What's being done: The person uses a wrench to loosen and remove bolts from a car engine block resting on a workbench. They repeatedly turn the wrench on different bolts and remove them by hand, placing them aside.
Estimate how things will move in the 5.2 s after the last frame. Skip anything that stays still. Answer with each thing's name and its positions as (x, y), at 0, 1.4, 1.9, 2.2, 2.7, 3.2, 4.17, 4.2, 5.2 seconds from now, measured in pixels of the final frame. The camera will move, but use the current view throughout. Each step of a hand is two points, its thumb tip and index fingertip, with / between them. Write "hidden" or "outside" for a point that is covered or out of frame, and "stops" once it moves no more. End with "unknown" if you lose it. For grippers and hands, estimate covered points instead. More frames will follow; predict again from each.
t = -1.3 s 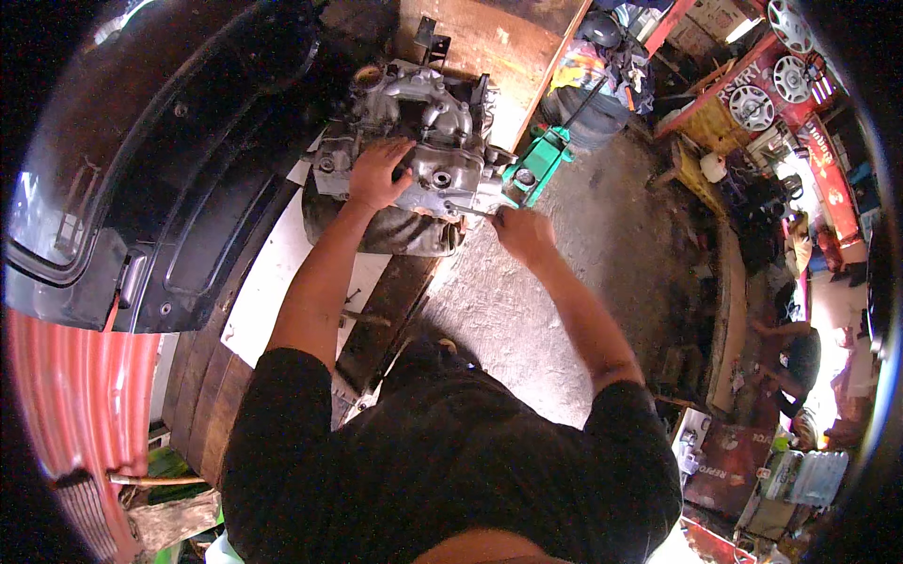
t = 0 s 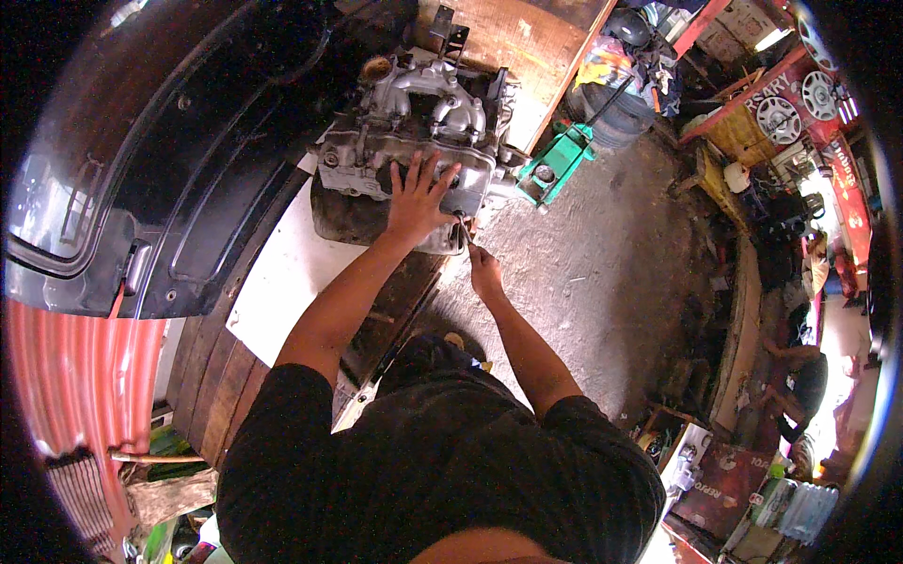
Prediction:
metal wrench: (470, 241) (471, 246) (470, 245) (481, 239) (491, 213) (477, 241) (472, 247) (472, 247) (479, 241)
left hand: (455, 224)/(458, 165) (453, 216)/(440, 151) (458, 218)/(421, 164) (460, 220)/(429, 166) (453, 219)/(421, 165) (453, 221)/(424, 164) (457, 227)/(424, 170) (457, 228)/(424, 171) (462, 220)/(445, 159)
right hand: (470, 246)/(470, 255) (472, 258)/(466, 260) (473, 253)/(469, 253) (486, 246)/(483, 247) (509, 216)/(514, 220) (484, 249)/(483, 255) (474, 254)/(473, 255) (474, 254)/(473, 256) (483, 249)/(481, 250)

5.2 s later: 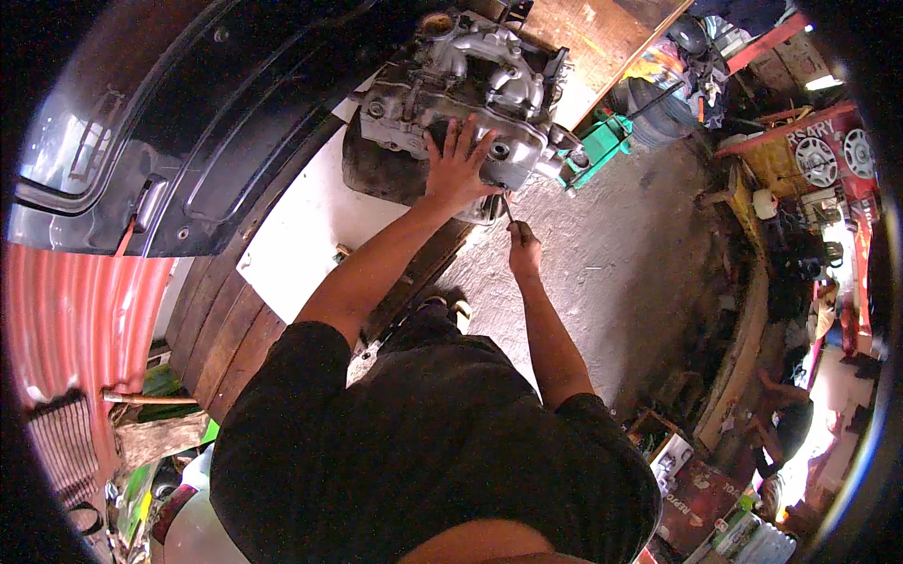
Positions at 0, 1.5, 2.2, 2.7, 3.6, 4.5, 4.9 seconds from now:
metal wrench: (511, 217) (516, 215) (509, 214) (525, 186) (501, 222) (533, 208) (530, 195)
right hand: (514, 226)/(512, 226) (519, 223)/(521, 222) (513, 222)/(515, 227) (546, 185)/(551, 185) (499, 231)/(495, 229) (547, 221)/(547, 216) (545, 209)/(549, 210)

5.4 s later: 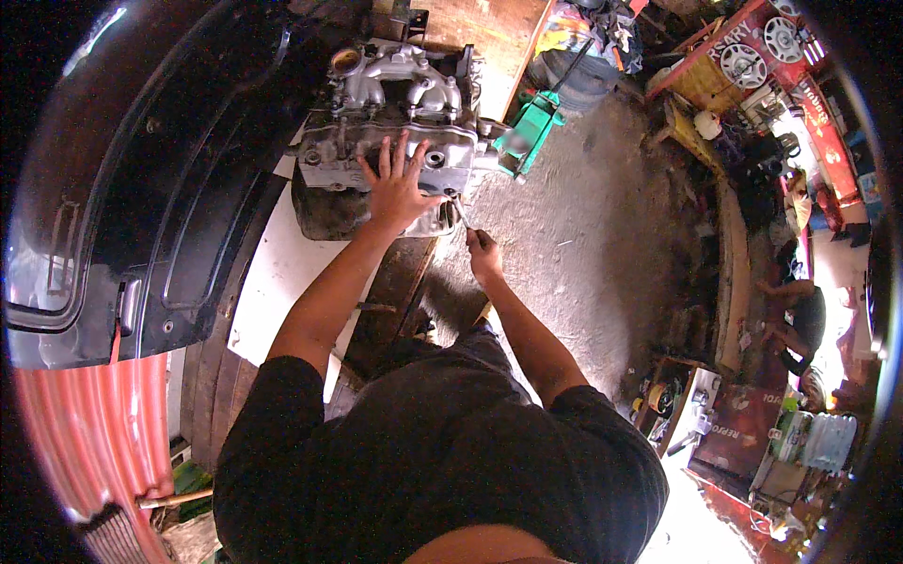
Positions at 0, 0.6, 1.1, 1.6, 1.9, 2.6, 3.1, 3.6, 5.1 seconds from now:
metal wrench: (467, 224) (459, 225) (480, 206) (493, 197) (482, 222) (466, 225) stops
left hand: (440, 201)/(425, 142) (447, 199)/(431, 149) (450, 201)/(433, 149) (434, 202)/(424, 145) (437, 202)/(424, 145) (445, 198)/(419, 146) (446, 199)/(428, 209) (451, 199)/(431, 209) (409, 157)/(400, 121)
right hand: (468, 230)/(468, 243) (461, 231)/(460, 240) (487, 212)/(495, 213) (503, 205)/(514, 206) (493, 231)/(496, 235) (469, 230)/(468, 244) (467, 228)/(468, 242) (471, 225)/(473, 230) (464, 229)/(465, 240)

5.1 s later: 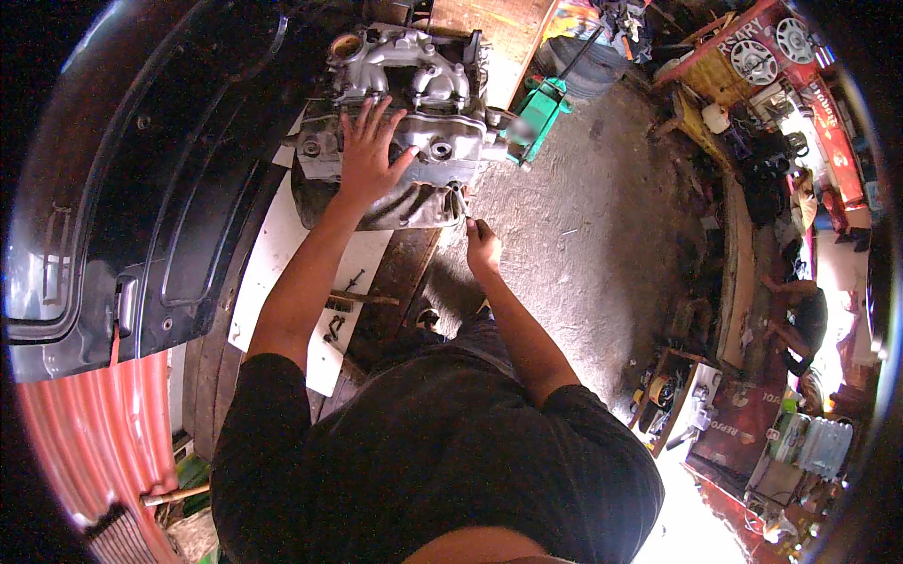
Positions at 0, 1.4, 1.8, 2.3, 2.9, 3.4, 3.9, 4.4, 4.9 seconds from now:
metal wrench: (466, 213) (460, 216) (453, 215) (483, 197) (485, 209) (459, 212) (477, 202) (476, 179) (461, 214)
left hand: (414, 148)/(404, 110) (395, 131)/(388, 104) (398, 131)/(389, 103) (395, 131)/(383, 103) (403, 126)/(390, 98) (399, 129)/(388, 102) (399, 134)/(389, 103) (402, 130)/(389, 108) (399, 130)/(388, 114)
right hand: (469, 222)/(470, 232) (460, 226)/(454, 234) (449, 222)/(443, 230) (491, 203)/(494, 201) (489, 216)/(499, 224) (457, 217)/(451, 232) (481, 206)/(486, 211) (494, 182)/(499, 179) (461, 223)/(453, 233)

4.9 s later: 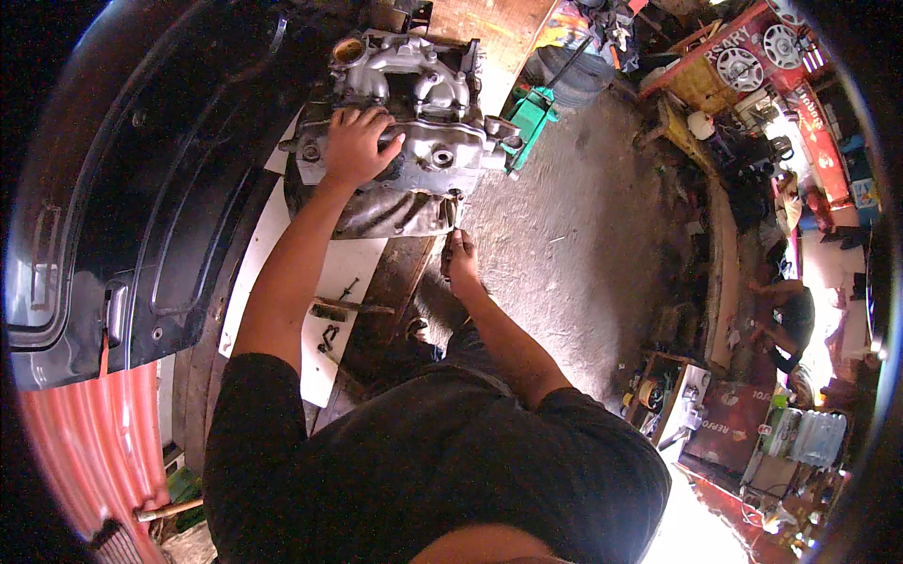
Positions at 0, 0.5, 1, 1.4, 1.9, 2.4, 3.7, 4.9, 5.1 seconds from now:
metal wrench: (457, 221) (440, 218) (447, 221) (442, 222) (444, 222) (465, 216) (483, 192) (474, 189) (498, 189)
right hand: (457, 230)/(449, 240) (433, 226)/(422, 239) (442, 228)/(438, 246) (438, 230)/(426, 241) (440, 225)/(432, 239) (466, 217)/(471, 221) (513, 197)/(511, 195) (492, 177)/(491, 172) (524, 191)/(520, 184)

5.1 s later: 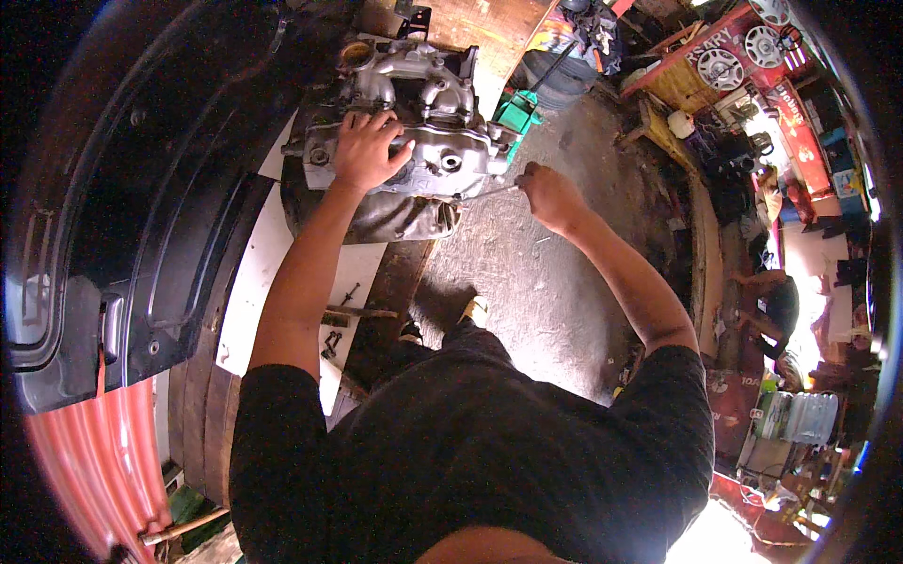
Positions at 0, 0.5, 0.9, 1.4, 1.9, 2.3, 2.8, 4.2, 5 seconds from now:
metal wrench: (499, 190) (477, 242) (435, 231) (426, 211) (426, 213) (435, 229) (427, 224) (439, 230) (449, 226)
right hand: (525, 191)/(521, 185) (459, 263)/(453, 261) (407, 233)/(400, 231) (401, 209)/(385, 214) (401, 205)/(384, 221) (419, 213)/(401, 229) (410, 210)/(396, 228) (427, 226)/(425, 248) (443, 226)/(445, 237)

